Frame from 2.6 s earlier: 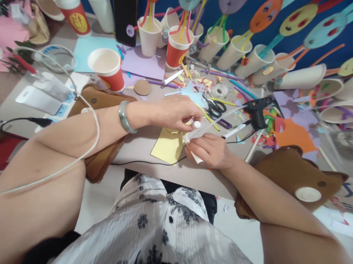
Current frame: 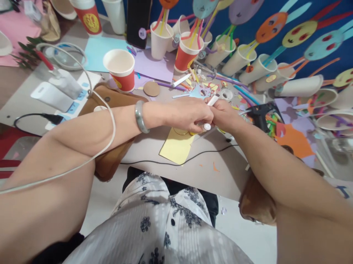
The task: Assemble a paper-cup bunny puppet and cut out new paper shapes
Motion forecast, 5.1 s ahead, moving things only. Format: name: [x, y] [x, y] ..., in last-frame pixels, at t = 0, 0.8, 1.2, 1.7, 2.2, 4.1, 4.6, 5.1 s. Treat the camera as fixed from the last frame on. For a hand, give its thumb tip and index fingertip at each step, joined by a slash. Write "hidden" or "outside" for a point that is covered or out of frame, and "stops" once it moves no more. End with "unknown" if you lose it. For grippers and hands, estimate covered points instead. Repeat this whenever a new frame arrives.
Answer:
white marker pen: [211, 103] [211, 103] [220, 106] [229, 118] [239, 102] hidden outside hidden
yellow-capped marker: [205, 128] [205, 127] [204, 127] [207, 105] [209, 114] [248, 85] stops
left hand: [198, 127]/[197, 130] [199, 127]/[197, 130] [199, 127]/[197, 129] [202, 112]/[206, 111] [203, 119]/[204, 116] [187, 113]/[193, 111] [185, 114]/[188, 110] [175, 127]/[179, 118]
right hand: [193, 107]/[201, 113] [194, 109]/[203, 112] [205, 111]/[212, 113] [225, 130]/[216, 121] [202, 123]/[216, 110] unknown

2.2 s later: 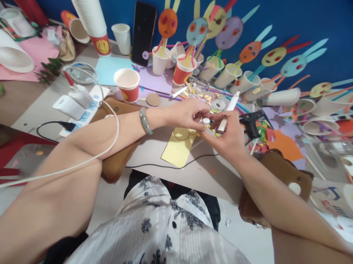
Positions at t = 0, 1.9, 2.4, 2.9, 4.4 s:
white marker pen: [229, 111] hidden [339, 109] hidden [231, 132]
yellow-capped marker: [205, 121] [236, 96] stops
orange paper sheet: [285, 145] [285, 145] [285, 145] hidden [211, 155]
yellow paper with traced circles: [180, 146] [180, 146] [180, 146] [180, 146] [174, 128]
left hand: [200, 126]/[200, 123] [186, 121]/[190, 119] [183, 121]/[186, 118] [174, 133]/[178, 125] [171, 117]/[180, 118]

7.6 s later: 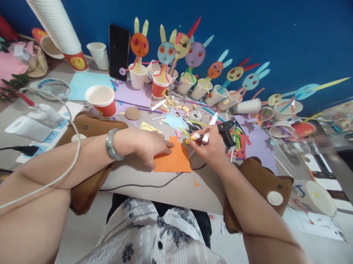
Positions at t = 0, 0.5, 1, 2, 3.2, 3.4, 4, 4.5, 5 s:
white marker pen: [210, 129] [210, 129] [207, 130] [198, 131] [198, 130] [194, 131] [191, 131] stops
yellow-capped marker: [193, 138] [193, 138] [186, 138] [180, 139] [182, 136] [179, 137] stops
right hand: [188, 139]/[201, 134] [189, 139]/[201, 134] [183, 141]/[197, 138] [178, 142]/[189, 138] [178, 140]/[189, 132] [176, 143]/[184, 134] [174, 143]/[180, 134] stops

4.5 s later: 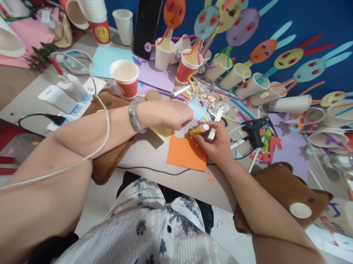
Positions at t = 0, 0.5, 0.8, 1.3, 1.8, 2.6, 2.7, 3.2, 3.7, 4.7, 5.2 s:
white marker pen: [216, 123] [216, 123] [219, 123] [247, 125] [221, 129] [220, 129] [231, 128] [248, 131] [241, 128] [221, 132] [247, 132]
yellow-capped marker: [199, 130] [198, 129] [199, 129] [200, 129] [201, 128] [201, 128] [201, 128] [201, 127] [205, 124] [199, 129] [199, 127]
orange paper sheet: [187, 153] [187, 153] [187, 153] [187, 153] [187, 153] [187, 153] [187, 153] [187, 153] [187, 153] [196, 157] [199, 156]
left hand: [176, 124]/[176, 130] [185, 127]/[192, 123] [185, 131]/[195, 126] [187, 131]/[195, 129] [193, 131]/[194, 131] [193, 131]/[194, 131] [193, 131]/[193, 130] [194, 131]/[194, 129] [198, 131]/[194, 128] [188, 131]/[190, 135] [187, 130]/[190, 133]
right hand: [194, 135]/[202, 126] [194, 134]/[202, 127] [198, 134]/[204, 124] [233, 127]/[229, 125] [198, 141]/[206, 135] [197, 140]/[206, 135] [207, 135]/[212, 131] [239, 129]/[222, 123] [219, 132]/[220, 125] [203, 142]/[208, 138] [218, 142]/[228, 136]

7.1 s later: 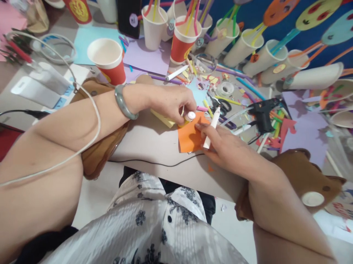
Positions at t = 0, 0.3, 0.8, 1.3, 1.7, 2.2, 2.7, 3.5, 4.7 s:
white marker pen: [212, 128] [210, 129] [209, 129] [209, 129] [217, 124] [221, 158] [194, 148] [193, 146] [202, 137]
right hand: [203, 145]/[195, 129] [203, 145]/[195, 131] [202, 145]/[196, 134] [203, 146]/[196, 136] [204, 139]/[201, 134] [209, 157]/[197, 147] [188, 146]/[185, 150] [188, 142]/[187, 148] [195, 135]/[194, 136]

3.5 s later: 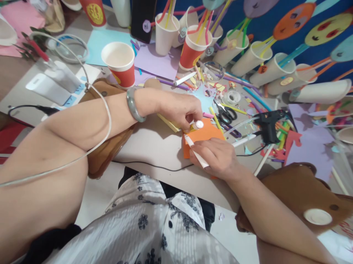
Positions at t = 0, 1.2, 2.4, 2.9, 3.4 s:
white marker pen: [197, 152] [207, 143] [222, 135] [239, 106] [209, 95]
right hand: [192, 148]/[190, 153] [200, 141]/[199, 142] [212, 131]/[212, 133] [218, 105]/[227, 107] [194, 100]/[205, 110]

